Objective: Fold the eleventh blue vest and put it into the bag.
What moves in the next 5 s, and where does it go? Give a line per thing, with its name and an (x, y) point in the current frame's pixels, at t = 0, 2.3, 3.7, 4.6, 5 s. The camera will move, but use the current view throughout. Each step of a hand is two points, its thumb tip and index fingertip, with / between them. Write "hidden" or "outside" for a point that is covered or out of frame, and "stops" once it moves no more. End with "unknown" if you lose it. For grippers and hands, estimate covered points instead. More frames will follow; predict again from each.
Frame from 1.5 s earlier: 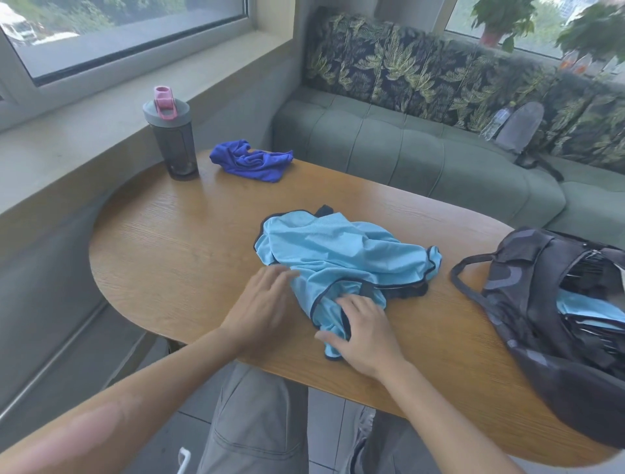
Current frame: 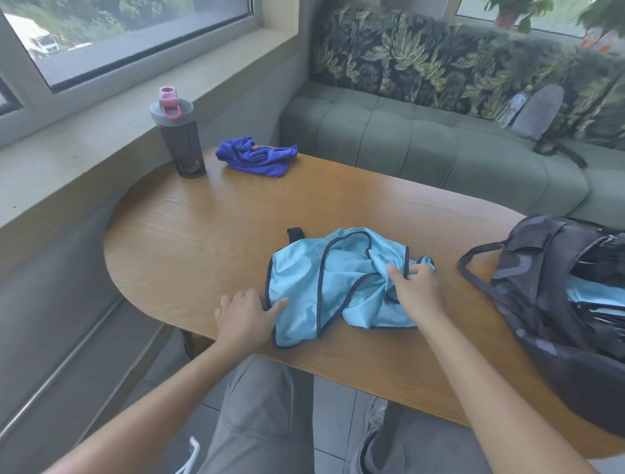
light blue vest with black trim: (337, 281) outside outside outside (386, 389)

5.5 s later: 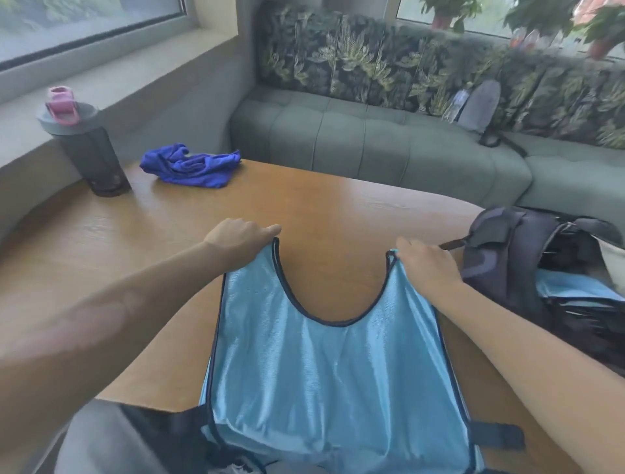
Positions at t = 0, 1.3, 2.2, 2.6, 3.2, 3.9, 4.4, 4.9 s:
light blue vest with black trim: (334, 386) (327, 319) (331, 275) (327, 288) (326, 306) (331, 314) (331, 321) (331, 322)
left hand: (255, 235)/(268, 230) (297, 216)/(295, 197) (300, 188)/(297, 180) (287, 245)/(275, 225) (305, 289)/(281, 262) (269, 343)/(271, 304) (218, 399)/(235, 347) (222, 422)/(247, 391)
right hand: (406, 252)/(408, 253) (371, 230)/(374, 214) (375, 189)/(379, 187) (373, 254)/(386, 238) (344, 301)/(367, 279) (412, 354)/(421, 318) (406, 465)/(415, 389) (461, 462)/(429, 401)

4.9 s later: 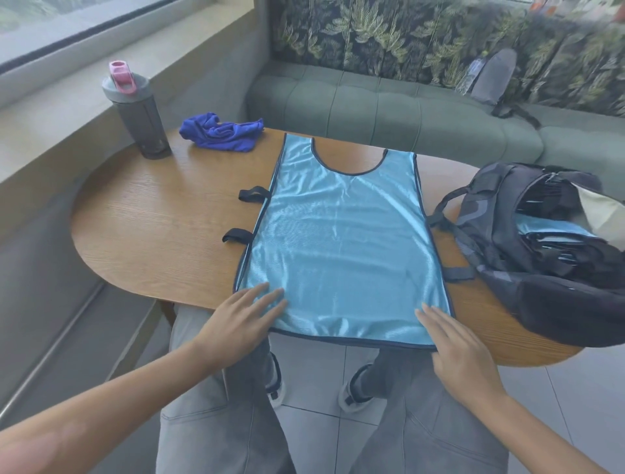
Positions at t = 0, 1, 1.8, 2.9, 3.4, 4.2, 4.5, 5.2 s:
light blue vest with black trim: (345, 252) (343, 254) (348, 314) (331, 258) (331, 256) (330, 238) (346, 155) (338, 219)
left hand: (263, 319)/(279, 301) (230, 280)/(232, 286) (206, 249)/(206, 254) (262, 183)/(257, 189) (267, 181)/(257, 186) (263, 160)/(262, 162) (255, 79)/(259, 82) (247, 248)/(255, 241)
right hand: (447, 360)/(423, 314) (470, 312)/(457, 308) (533, 309)/(514, 312) (421, 201)/(418, 206) (414, 201)/(416, 207) (423, 182)/(417, 183) (463, 102)/(456, 99) (429, 279)/(420, 272)

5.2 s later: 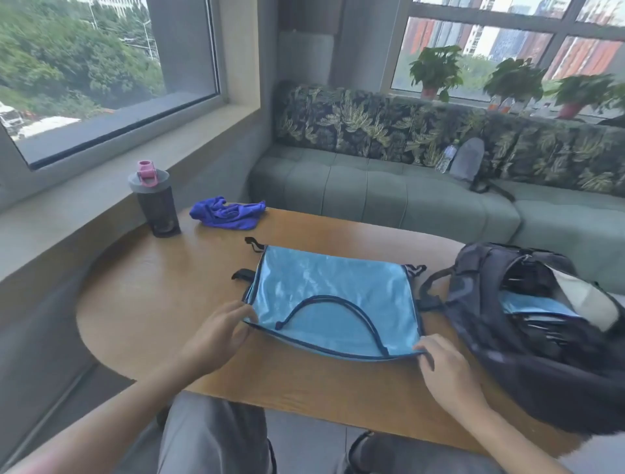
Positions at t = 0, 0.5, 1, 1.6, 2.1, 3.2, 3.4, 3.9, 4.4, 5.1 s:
light blue vest with black trim: (334, 301) (335, 314) (332, 311) (338, 312) (337, 325) (337, 342) (339, 346) (345, 349) (350, 328) (351, 321)
left hand: (246, 331)/(255, 325) (252, 312)/(263, 312) (260, 329)/(266, 334) (280, 327)/(284, 328) (252, 373)/(251, 365) (268, 389)/(267, 384) (270, 375)/(269, 371) (274, 334)/(268, 340) (294, 285)/(289, 286) (318, 328)/(309, 311)
right hand: (425, 362)/(416, 355) (395, 386)/(388, 367) (411, 340)/(406, 326) (358, 338)/(351, 336) (366, 412)/(362, 378) (416, 413)/(408, 402) (422, 393)/(417, 389) (423, 348)/(421, 348) (404, 288)/(412, 283) (337, 324)/(326, 317)

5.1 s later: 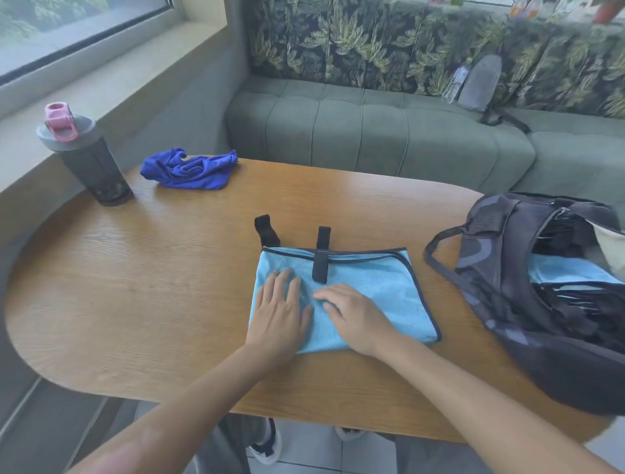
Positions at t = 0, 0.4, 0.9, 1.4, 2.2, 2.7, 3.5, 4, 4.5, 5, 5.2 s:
light blue vest with black trim: (344, 296) (336, 321) (317, 320) (327, 310) (324, 340) (329, 358) (329, 304) (339, 307) (329, 307) (339, 326) (343, 332)
left hand: (305, 306)/(295, 285) (294, 311)/(294, 277) (283, 278)/(292, 251) (299, 349)/(298, 312) (253, 420)/(302, 351) (242, 406)/(303, 379) (276, 271)/(276, 293) (311, 294)/(315, 278) (305, 290)/(321, 270) (305, 316)/(309, 304) (312, 362)/(308, 354)
right hand: (328, 302)/(314, 293) (332, 287)/(318, 260) (339, 300)/(345, 266) (346, 315)/(378, 289) (369, 459)/(353, 341) (398, 408)/(360, 362) (378, 280)/(380, 302) (388, 284)/(384, 310) (336, 306)/(347, 276) (355, 307)/(339, 285) (343, 322)/(320, 302)

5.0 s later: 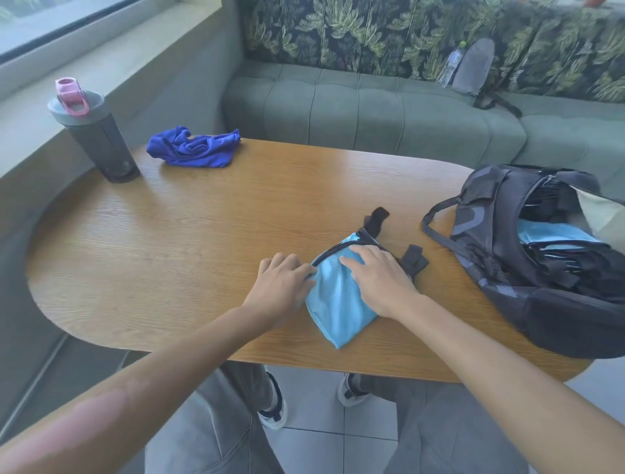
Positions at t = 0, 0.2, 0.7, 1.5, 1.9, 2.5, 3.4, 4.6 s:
light blue vest with black trim: (344, 288) (348, 292) (342, 289) (344, 320) (341, 300) (335, 289) (339, 282) (371, 262)
left hand: (313, 278)/(315, 269) (321, 317)/(316, 312) (309, 327)/(329, 293) (305, 348)/(332, 328) (313, 317)/(313, 318) (307, 268)/(297, 274) (347, 295)/(336, 262) (342, 263)/(346, 267)
right hand: (358, 271)/(343, 252) (347, 284)/(326, 267) (368, 323)/(364, 284) (371, 371)/(365, 322) (376, 304)/(377, 312) (369, 264)/(372, 272) (356, 252)/(375, 255) (416, 226)/(410, 219)

